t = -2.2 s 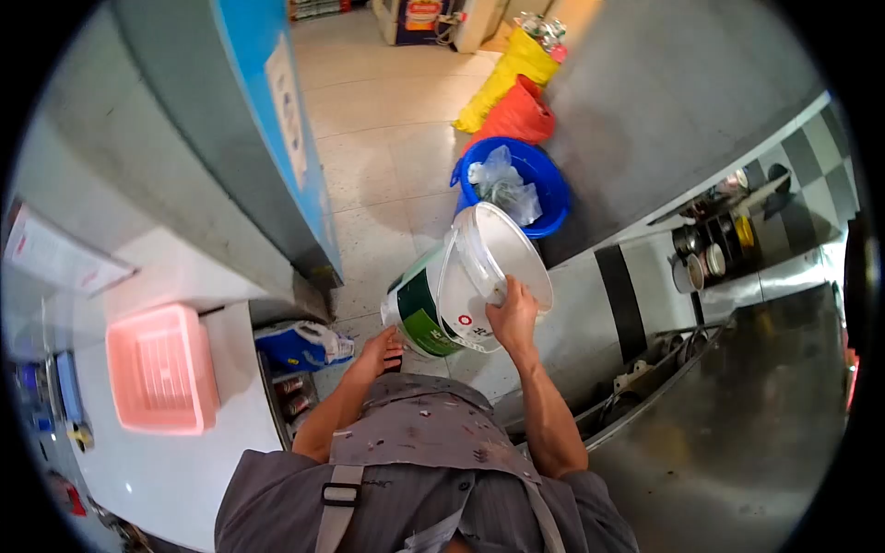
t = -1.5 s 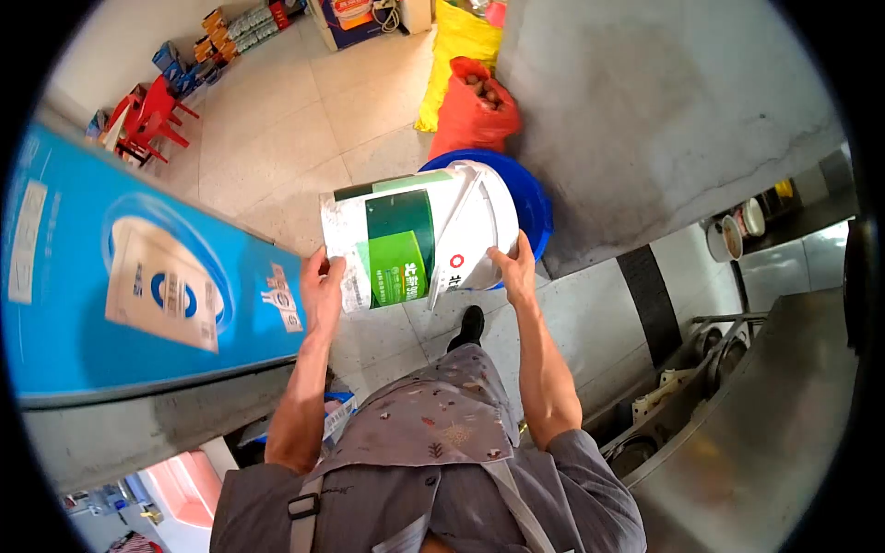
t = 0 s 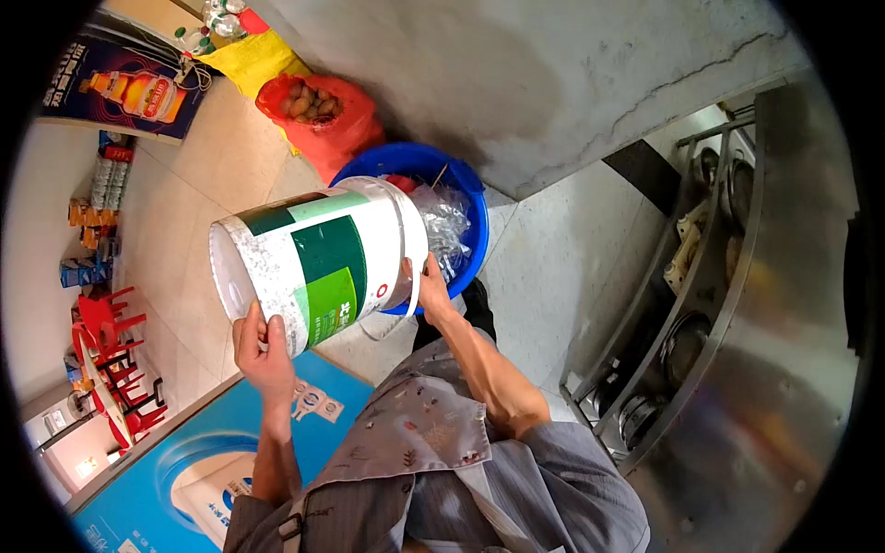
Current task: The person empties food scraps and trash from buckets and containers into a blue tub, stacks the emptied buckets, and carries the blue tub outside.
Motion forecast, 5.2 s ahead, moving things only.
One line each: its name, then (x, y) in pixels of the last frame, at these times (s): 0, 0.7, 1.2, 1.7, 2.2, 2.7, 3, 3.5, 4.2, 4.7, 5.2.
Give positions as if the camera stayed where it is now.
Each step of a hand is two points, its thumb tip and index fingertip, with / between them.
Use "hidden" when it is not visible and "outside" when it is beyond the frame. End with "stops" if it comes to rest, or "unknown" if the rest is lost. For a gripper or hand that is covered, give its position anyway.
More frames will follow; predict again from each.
white bucket with green label: (321, 263) (347, 277) (340, 287) (335, 289) (336, 274) (325, 267) (321, 260) (406, 299) (406, 276) (335, 304) (314, 308)
left hand: (276, 321)/(260, 299) (299, 313)/(287, 290) (291, 315)/(277, 291) (255, 341)/(248, 327) (289, 360)/(303, 350) (270, 336)/(281, 313) (269, 351)/(275, 337) (456, 377)/(422, 336) (377, 348)/(367, 313) (260, 380)/(274, 362) (273, 386)/(283, 362)
right hand: (407, 262)/(414, 253) (429, 274)/(435, 266) (422, 282)/(425, 269) (409, 284)/(423, 254) (359, 378)/(334, 358) (389, 398)/(357, 391) (397, 387)/(374, 376) (506, 245)/(502, 232) (476, 262)/(494, 244) (374, 447)/(350, 436) (373, 448)/(338, 453)

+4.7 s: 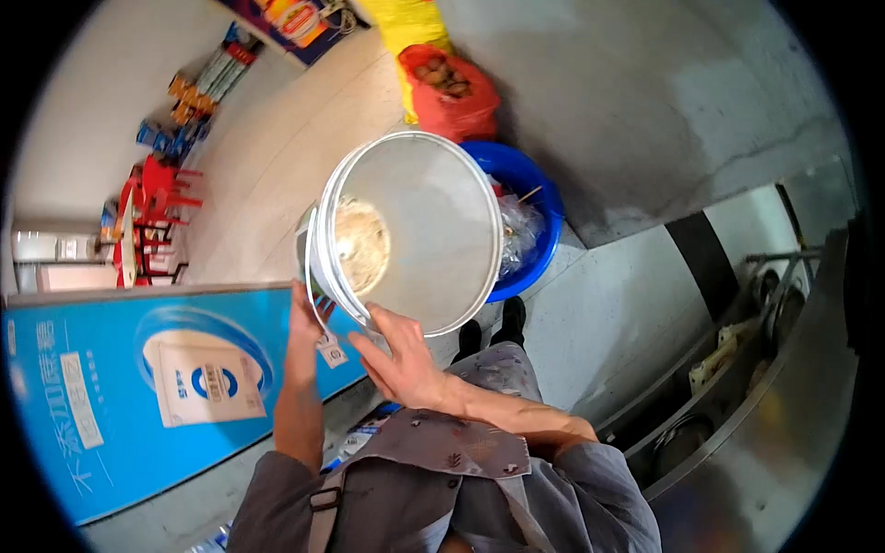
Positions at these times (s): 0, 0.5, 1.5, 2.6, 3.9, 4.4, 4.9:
white bucket with green label: (401, 235) (368, 225) (221, 196) (266, 59) (319, 10) (314, 20) (298, 22)
left hand: (295, 279)/(315, 272) (304, 289)/(324, 275) (189, 245)/(211, 223) (232, 211)/(238, 214) (257, 57)/(260, 61) (260, 63)/(264, 68) (254, 79)/(260, 83)
right hand: (374, 356)/(362, 326) (374, 355)/(343, 335) (248, 179)/(254, 175) (285, 52)/(289, 52) (336, 8)/(339, 8) (327, 37)/(331, 36) (286, 59)/(287, 61)

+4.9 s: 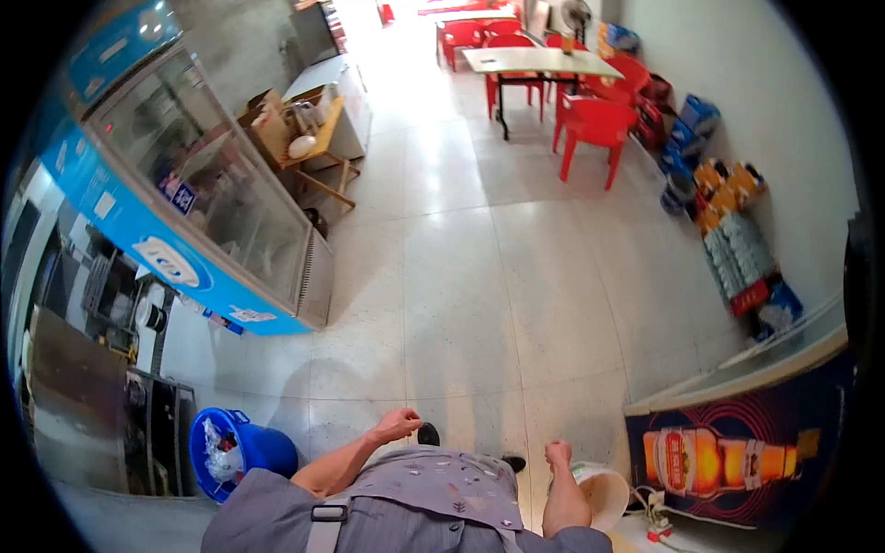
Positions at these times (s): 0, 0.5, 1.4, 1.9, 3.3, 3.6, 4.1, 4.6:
left hand: (420, 423)/(416, 424) (303, 436)/(305, 439) (263, 433)/(268, 434) (196, 414)/(198, 415) (132, 336)/(134, 338) (128, 324)/(130, 326) (119, 330)/(121, 332) (109, 334)/(111, 335)
right hand: (547, 446)/(547, 444) (428, 388)/(435, 384) (264, 333)/(267, 330) (217, 337)/(221, 334) (148, 304)/(151, 302) (143, 306)/(146, 306) (138, 299)/(140, 298) (123, 310)/(125, 310)

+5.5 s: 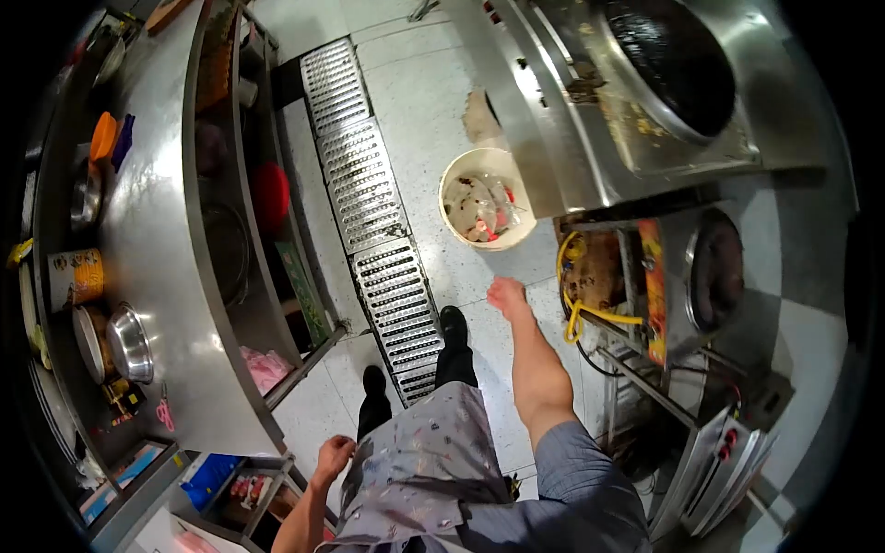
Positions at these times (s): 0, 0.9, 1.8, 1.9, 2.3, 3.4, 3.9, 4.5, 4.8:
cream bucket with blue label: (487, 199) (409, 300) (261, 520) (245, 522) (194, 516) (125, 460) (115, 434) (104, 418) (100, 409)
left hand: (352, 443)/(353, 445) (382, 443)/(384, 444) (295, 538)/(302, 531) (273, 542)/(278, 537) (216, 531)/(221, 527) (135, 470)/(137, 467) (148, 459)/(154, 460) (121, 439)/(124, 440) (114, 432)/(116, 435)
right hand: (491, 278)/(490, 281) (439, 340)/(442, 335) (270, 516)/(276, 511) (253, 513)/(260, 508) (202, 512)/(185, 501) (135, 480)/(133, 473) (107, 444)/(107, 441) (91, 405)/(91, 400) (89, 390)/(88, 385)

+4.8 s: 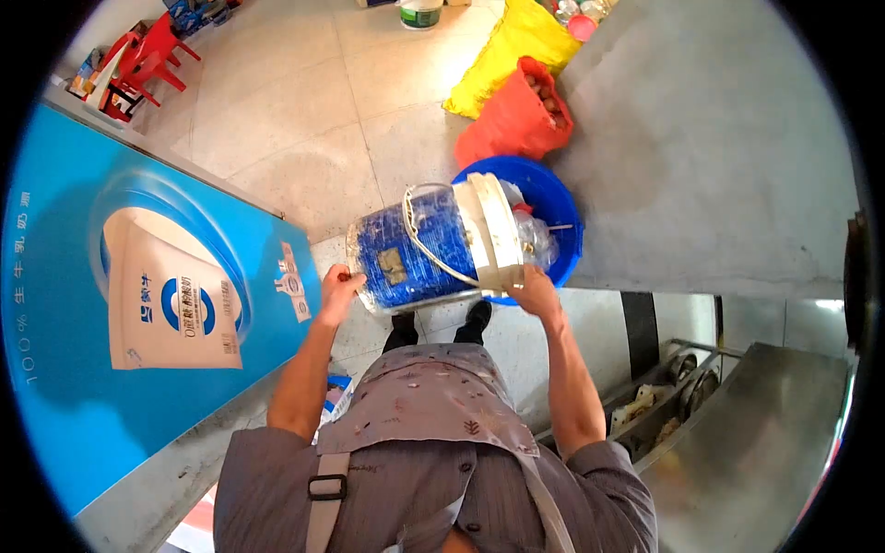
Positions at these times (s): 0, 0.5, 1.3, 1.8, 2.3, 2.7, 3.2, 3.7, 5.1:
cream bucket with blue label: (434, 246) (497, 235) (545, 219) (561, 212) (570, 212) (535, 224) (494, 231) (506, 218) (323, 41)
left hand: (365, 275)/(354, 274) (459, 259)/(444, 259) (579, 273)/(583, 268) (589, 263)/(592, 255) (522, 225)/(523, 219) (467, 255)/(458, 251) (374, 288)/(372, 289) (386, 229)/(407, 237) (275, 167)/(282, 178)
right hand: (513, 279)/(520, 267) (491, 223)/(504, 218) (575, 250)/(565, 258) (585, 245)/(571, 248) (564, 231)/(563, 232) (530, 248)/(531, 240) (468, 275)/(479, 259) (434, 343)/(440, 327) (303, 39)/(310, 43)

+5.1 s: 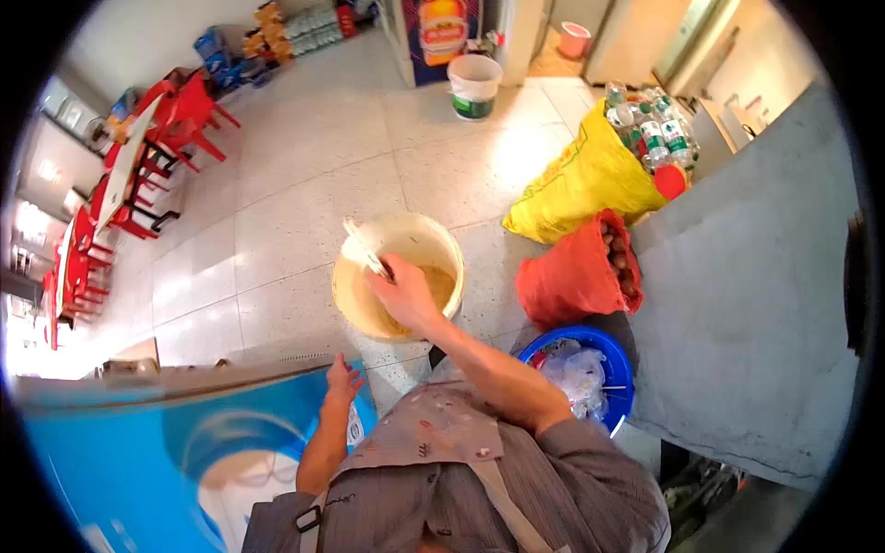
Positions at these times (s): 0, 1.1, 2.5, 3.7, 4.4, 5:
cream bucket with blue label: (397, 276) (377, 51) (428, 21) hidden hidden (587, 304)
left hand: (339, 352)/(346, 358) (380, 76)/(382, 83) (426, 68)/(426, 71) (486, 288)/(483, 278) (530, 427)/(525, 419) (563, 482)/(557, 476)
right hand: (370, 277)/(378, 272) (442, 116)/(452, 115) (405, 113)/(408, 123) (365, 361)/(364, 364) (419, 513)/(417, 511) outside

